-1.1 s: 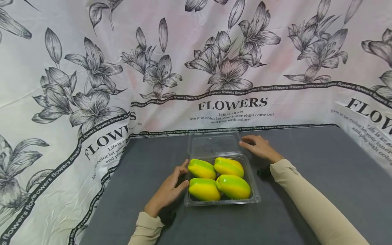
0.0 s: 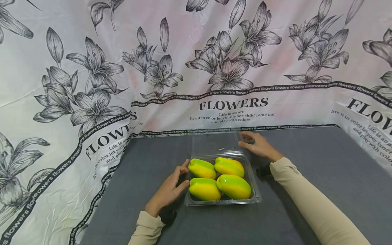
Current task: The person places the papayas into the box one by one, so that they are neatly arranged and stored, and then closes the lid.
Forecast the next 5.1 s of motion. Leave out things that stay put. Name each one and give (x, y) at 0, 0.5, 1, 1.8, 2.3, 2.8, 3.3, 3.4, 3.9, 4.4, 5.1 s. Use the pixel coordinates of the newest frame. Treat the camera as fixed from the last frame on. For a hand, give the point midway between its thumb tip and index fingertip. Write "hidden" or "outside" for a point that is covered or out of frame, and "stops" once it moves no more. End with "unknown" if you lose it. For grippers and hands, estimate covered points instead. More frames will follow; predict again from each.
clear plastic clamshell box: (220, 169) (220, 168) (220, 169) (220, 173) (220, 175) (221, 178) (221, 178) (221, 178) (222, 177) (221, 176) (220, 170)
left hand: (193, 176) (193, 176) (193, 176) (193, 175) (193, 174) (192, 175) (185, 169) (187, 170) (191, 180) (191, 178) (192, 172)
right hand: (242, 138) (243, 134) (246, 136) (254, 155) (255, 164) (255, 171) (256, 171) (256, 171) (257, 172) stops

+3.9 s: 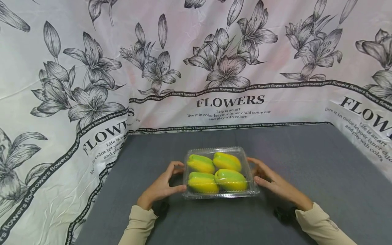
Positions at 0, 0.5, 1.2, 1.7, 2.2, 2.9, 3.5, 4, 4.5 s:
clear plastic clamshell box: (219, 172) (218, 172) (217, 166) (217, 164) stops
right hand: (253, 167) (251, 173) (251, 170) (250, 171) (249, 174) (248, 178) stops

